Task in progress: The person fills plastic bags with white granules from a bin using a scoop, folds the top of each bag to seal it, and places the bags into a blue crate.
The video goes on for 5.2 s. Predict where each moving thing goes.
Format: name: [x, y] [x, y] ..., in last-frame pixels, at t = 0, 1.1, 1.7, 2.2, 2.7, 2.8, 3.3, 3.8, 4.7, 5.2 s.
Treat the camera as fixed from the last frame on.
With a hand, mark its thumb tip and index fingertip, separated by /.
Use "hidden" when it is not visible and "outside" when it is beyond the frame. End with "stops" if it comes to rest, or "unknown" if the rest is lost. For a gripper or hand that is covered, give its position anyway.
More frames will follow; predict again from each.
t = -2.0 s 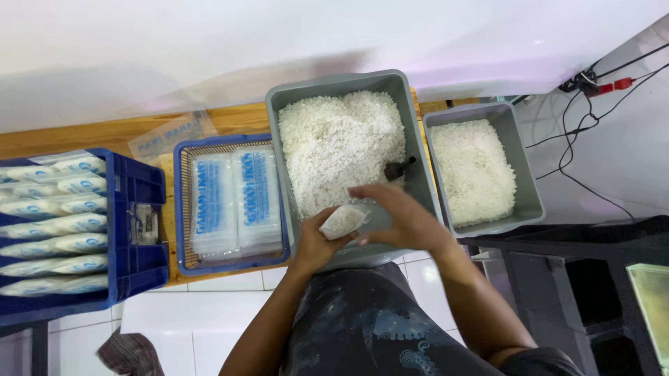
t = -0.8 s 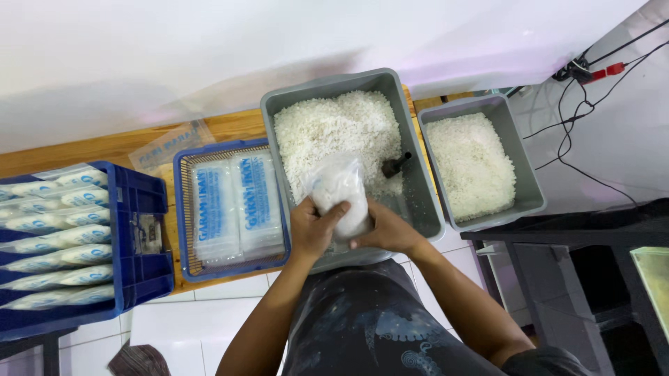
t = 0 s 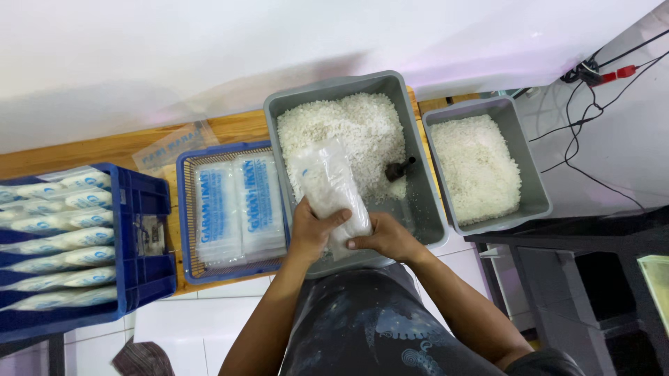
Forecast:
filled plastic bag of white granules: [332, 194] [333, 208] [342, 222] [348, 229] [353, 231] [353, 231] [351, 230] [350, 229] [367, 214] [359, 220]
left hand: [351, 214]/[336, 193] [349, 219]/[338, 195] [352, 224]/[346, 212] [345, 206]/[343, 196] [351, 198]/[347, 193] [352, 198]/[347, 192] [352, 200]/[344, 190] [353, 204]/[343, 192] [368, 247]/[354, 184] [347, 201]/[342, 184]
right hand: [345, 247]/[345, 233] [345, 259]/[343, 244] [343, 236]/[345, 239] [342, 235]/[345, 242] [347, 228]/[345, 236] [346, 228]/[345, 235] [346, 226]/[345, 233] [343, 226]/[343, 234] [353, 243]/[358, 207] [354, 245]/[353, 222]

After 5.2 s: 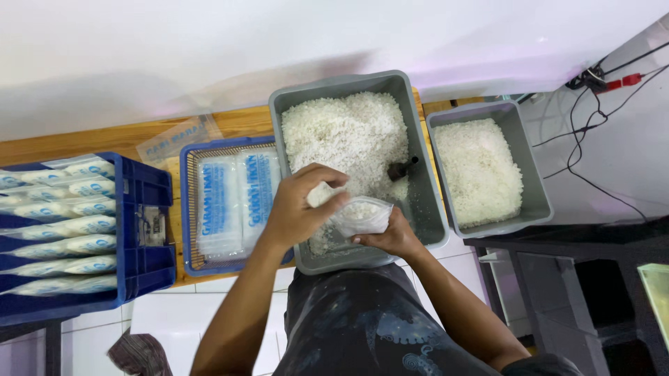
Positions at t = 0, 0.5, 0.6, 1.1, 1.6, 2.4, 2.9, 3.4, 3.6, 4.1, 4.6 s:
filled plastic bag of white granules: [362, 217] [368, 217] [371, 214] [385, 209] [367, 215] [355, 223] [358, 224] [354, 229] [354, 228] [352, 230] [356, 235]
left hand: [351, 195]/[347, 178] [349, 201]/[349, 198] [336, 196]/[341, 192] [380, 231]/[371, 190] [377, 231]/[374, 212] [357, 226]/[354, 210] [342, 224]/[344, 226] [339, 224]/[336, 231] [340, 224]/[338, 230] [345, 225]/[342, 229] [342, 232]/[348, 229]
right hand: [355, 242]/[355, 219] [369, 239]/[371, 221] [371, 237]/[374, 219] [366, 237]/[370, 208] [382, 236]/[371, 193] [373, 218]/[375, 214] [372, 216]/[376, 217] [367, 217]/[377, 226] [360, 228]/[362, 219] [353, 223]/[358, 226] [358, 219]/[362, 227]

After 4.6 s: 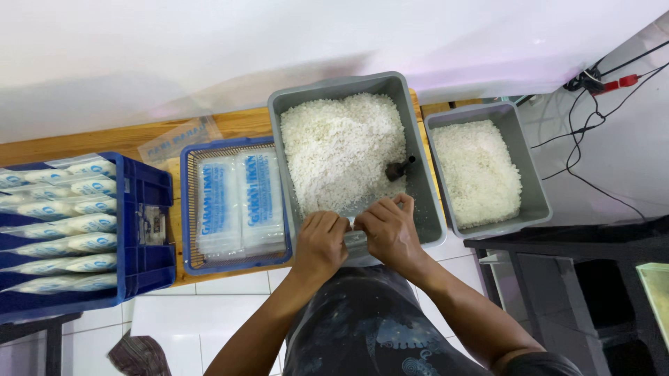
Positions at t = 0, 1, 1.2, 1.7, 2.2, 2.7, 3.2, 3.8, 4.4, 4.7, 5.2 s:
filled plastic bag of white granules: [353, 234] [356, 230] [355, 233] [338, 221] [355, 210] [352, 233] [328, 247] [233, 273] [204, 261] [193, 252] [86, 269]
left hand: [339, 231]/[345, 228] [339, 225]/[347, 230] [333, 223]/[345, 233] [335, 217]/[326, 214] [362, 253]/[353, 236] [358, 260]/[356, 250] [315, 285]/[334, 272] [210, 301]/[239, 308] [171, 293]/[197, 281] [186, 317]/[195, 285] [93, 321]/[106, 293]
right hand: [355, 218]/[358, 226] [360, 230]/[369, 228] [370, 262]/[359, 203] [331, 222]/[331, 217] [385, 177]/[349, 185] [375, 199]/[322, 195] [325, 219]/[299, 213] [253, 230]/[221, 233] [231, 226]/[205, 238] [206, 225]/[197, 227] [67, 275]/[83, 252]

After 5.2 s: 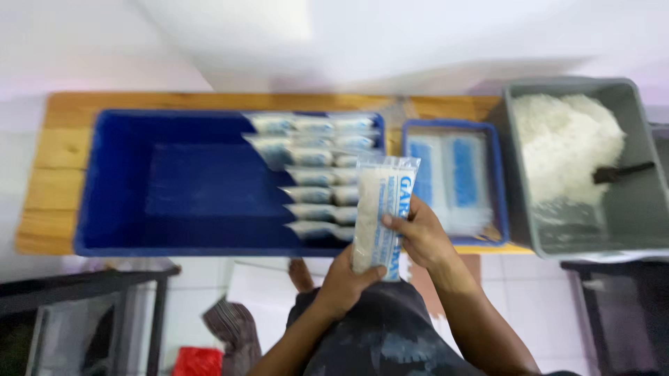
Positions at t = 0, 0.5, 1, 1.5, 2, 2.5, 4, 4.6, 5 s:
filled plastic bag of white granules: [382, 218] [310, 233] [289, 227] [263, 184] [279, 170] [284, 168] [271, 161] stops
left hand: [385, 269]/[380, 245] [307, 278]/[314, 259] [290, 272]/[296, 255] [267, 221]/[257, 199] [284, 187]/[276, 174] [288, 183]/[276, 169] [323, 183]/[352, 168] [406, 178]/[434, 172] [426, 215]/[436, 213]
right hand: [383, 220]/[382, 202] [310, 226]/[307, 217] [289, 210]/[285, 209] [264, 184]/[269, 163] [281, 157]/[281, 154] [291, 154]/[291, 154] [328, 246]/[327, 185] [417, 195]/[419, 165] [456, 218]/[453, 198]

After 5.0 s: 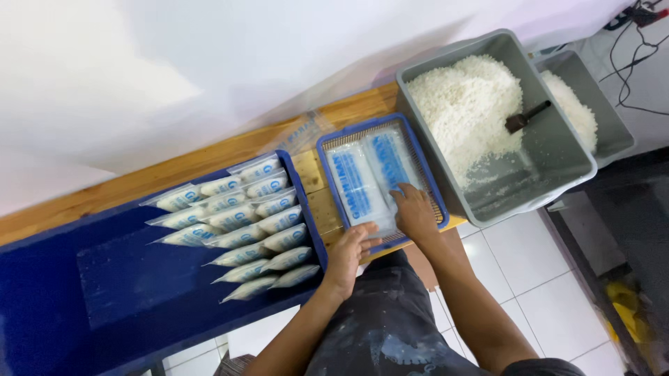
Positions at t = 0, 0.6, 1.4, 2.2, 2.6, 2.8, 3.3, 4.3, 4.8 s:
clear plastic bag with blue print: [392, 167] [394, 174] [490, 189] [521, 164] [521, 170] [513, 168] [484, 170] [494, 176] [494, 171]
small black scoop: [524, 119] [524, 119] [524, 119] [524, 119] [510, 123] [496, 131] [494, 145] [484, 175] [459, 167]
left hand: [362, 230]/[373, 221] [405, 218]/[390, 196] [495, 205]/[491, 167] [551, 179]/[539, 145] [542, 169]/[516, 142] [536, 164]/[508, 138] [515, 161]/[476, 139] [523, 173]/[488, 147] [529, 170]/[486, 145]
right hand: [400, 211]/[391, 193] [412, 203]/[414, 203] [499, 181]/[493, 174] [555, 182]/[548, 156] [534, 122]/[531, 111] [527, 124]/[525, 119] [524, 133]/[523, 134] [514, 168]/[516, 166] [490, 159]/[488, 156]

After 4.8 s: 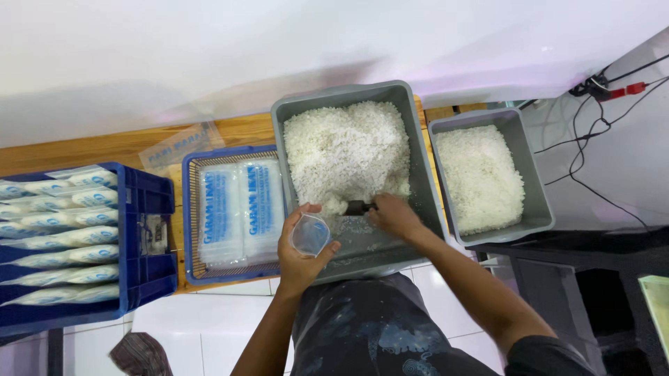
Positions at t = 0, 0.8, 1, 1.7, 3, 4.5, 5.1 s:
clear plastic bag with blue print: [309, 235] [330, 225] [327, 228] [317, 243] [322, 234] [329, 231] [317, 238]
small black scoop: [358, 208] [341, 219] [349, 217] [344, 208] [367, 193] [342, 226] [375, 211]
left hand: [341, 243]/[306, 206] [352, 229]/[331, 198] [348, 229]/[328, 198] [345, 245]/[318, 220] [347, 237]/[322, 216] [351, 236]/[328, 209] [344, 238]/[317, 217]
right hand: [369, 211]/[375, 205] [363, 224]/[363, 216] [373, 217]/[376, 214] [359, 211]/[360, 206] [394, 199]/[394, 184] [362, 231]/[366, 226] [391, 214]/[393, 209]

